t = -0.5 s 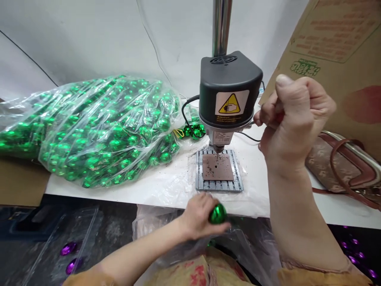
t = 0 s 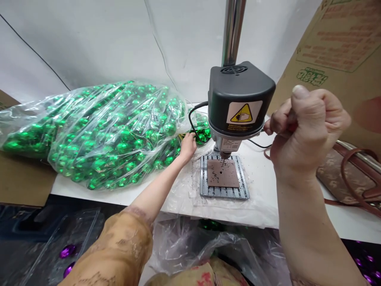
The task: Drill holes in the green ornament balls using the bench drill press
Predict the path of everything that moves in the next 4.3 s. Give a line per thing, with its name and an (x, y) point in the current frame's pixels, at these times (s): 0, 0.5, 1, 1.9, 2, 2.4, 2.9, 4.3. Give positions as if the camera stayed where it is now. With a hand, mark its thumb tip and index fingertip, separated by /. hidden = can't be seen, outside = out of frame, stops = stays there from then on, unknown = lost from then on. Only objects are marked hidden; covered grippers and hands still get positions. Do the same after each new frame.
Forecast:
drill press feed lever: (264, 129) (263, 129) (264, 131) (263, 134) (263, 135) (262, 137) (261, 141) (262, 132)
green ornament ball: (192, 137) (190, 147) (216, 163) (222, 169) (222, 170) (222, 169) (221, 169) hidden
left hand: (197, 140)/(200, 138) (197, 146)/(193, 140) (218, 163)/(212, 157) (228, 174)/(220, 162) stops
right hand: (294, 88)/(298, 123) (295, 90)/(297, 123) (298, 87)/(299, 121) (295, 114)/(292, 145) (292, 126)/(293, 155) (283, 144)/(288, 166) (272, 157)/(281, 175) (301, 105)/(297, 137)

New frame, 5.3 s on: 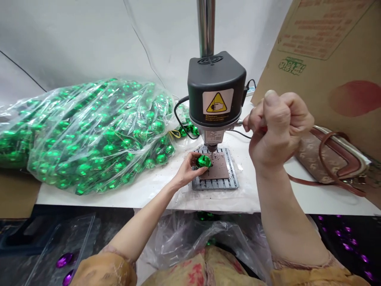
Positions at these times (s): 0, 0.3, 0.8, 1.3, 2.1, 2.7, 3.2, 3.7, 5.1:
green ornament ball: (204, 162) (207, 161) (211, 163) (211, 163) (212, 163) (208, 174) hidden hidden hidden
green ornament ball: hidden hidden hidden hidden hidden hidden hidden (185, 131) (211, 163)
left hand: (208, 167)/(203, 154) (213, 167)/(208, 154) (219, 167)/(212, 155) (220, 169)/(213, 155) (220, 169)/(213, 156) (216, 181)/(205, 167) (192, 176)/(197, 175) (191, 133)/(190, 130) (217, 169)/(211, 155)
right hand: (270, 95)/(267, 124) (270, 94)/(268, 125) (270, 95)/(266, 125) (267, 112)/(268, 140) (253, 142)/(265, 159) (262, 84)/(268, 117) (266, 85)/(268, 119) (267, 88)/(265, 119) (273, 93)/(266, 124)

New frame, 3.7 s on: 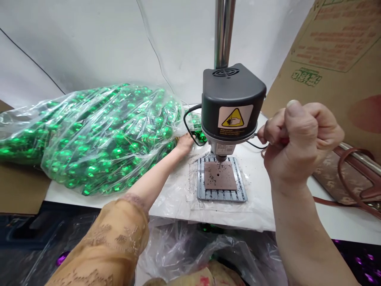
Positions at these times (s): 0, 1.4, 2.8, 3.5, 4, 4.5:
green ornament ball: (192, 137) (218, 172) (218, 172) (216, 176) hidden hidden
green ornament ball: hidden (190, 141) (190, 141) (190, 141) (190, 141) (198, 150)
left hand: (198, 140)/(198, 137) (224, 179)/(218, 164) (224, 177)/(217, 164) (223, 182)/(216, 171) (198, 187)/(203, 183) unknown
right hand: (289, 105)/(285, 136) (298, 111)/(286, 141) (272, 154)/(284, 175) (282, 107)/(289, 140) (288, 105)/(291, 137) (291, 107)/(288, 139)

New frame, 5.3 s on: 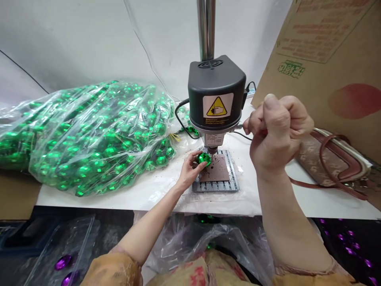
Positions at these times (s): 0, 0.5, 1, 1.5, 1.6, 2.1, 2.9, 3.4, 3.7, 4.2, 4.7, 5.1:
green ornament ball: (204, 160) (210, 163) (212, 164) (212, 164) (211, 164) (211, 164) (208, 164) (191, 222) hidden hidden hidden hidden
green ornament ball: hidden hidden hidden hidden hidden hidden (193, 133) (193, 133) (193, 133) (190, 134) (182, 152) (199, 161)
left hand: (207, 162)/(202, 152) (215, 168)/(208, 155) (217, 172)/(211, 157) (218, 172)/(212, 157) (218, 172)/(212, 157) (218, 172)/(211, 157) (215, 170)/(207, 159) (198, 229)/(202, 215) (186, 147)/(191, 140) (196, 141)/(199, 134) (185, 146)/(189, 143) (205, 162)/(201, 152)
right hand: (268, 99)/(264, 128) (270, 98)/(266, 128) (268, 105)/(267, 134) (261, 129)/(267, 152) (259, 133)/(266, 154) (255, 142)/(265, 160) (259, 87)/(268, 117) (264, 85)/(270, 116) (263, 87)/(269, 116) (266, 87)/(269, 117) (267, 85)/(270, 116) (266, 81)/(271, 116)

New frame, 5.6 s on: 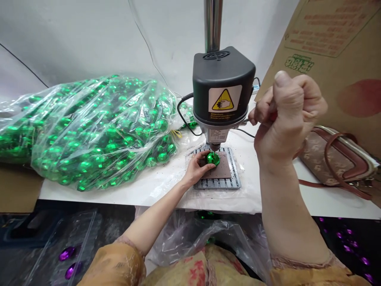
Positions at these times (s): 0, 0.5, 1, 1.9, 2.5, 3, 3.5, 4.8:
drill press feed lever: (246, 120) (247, 120) (245, 124) (245, 129) (247, 120) (246, 120) (246, 120) hidden
clear plastic bag of green balls: (102, 133) (102, 133) (102, 133) (102, 133) (102, 133) (102, 133) (97, 133) (89, 139)
green ornament ball: (213, 160) (214, 161) (214, 160) (214, 160) (208, 202) hidden hidden hidden
left hand: (216, 162)/(211, 151) (219, 169)/(213, 154) (219, 168)/(213, 154) (219, 168)/(212, 155) (218, 211)/(211, 192) (185, 188)/(193, 185) (167, 149)/(173, 150) (128, 146)/(132, 144)
right hand: (279, 72)/(282, 109) (281, 76)/(281, 112) (274, 117)/(278, 144) (258, 145)/(268, 161) (276, 76)/(284, 110) (280, 78)/(281, 111) (279, 83)/(280, 114) unknown

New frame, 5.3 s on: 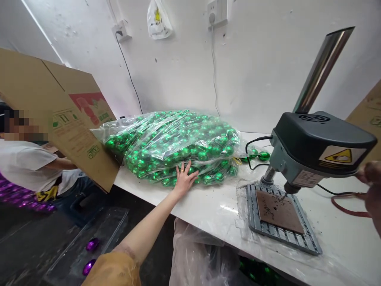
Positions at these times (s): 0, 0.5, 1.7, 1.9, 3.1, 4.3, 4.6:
drill press feed lever: hidden (352, 173) (359, 179) (356, 177) (354, 181) (362, 173) (362, 173)
left hand: (196, 177)/(198, 172) (190, 146)/(191, 150) (200, 229)/(202, 227) (197, 248)/(211, 238) (187, 226)/(217, 215) unknown

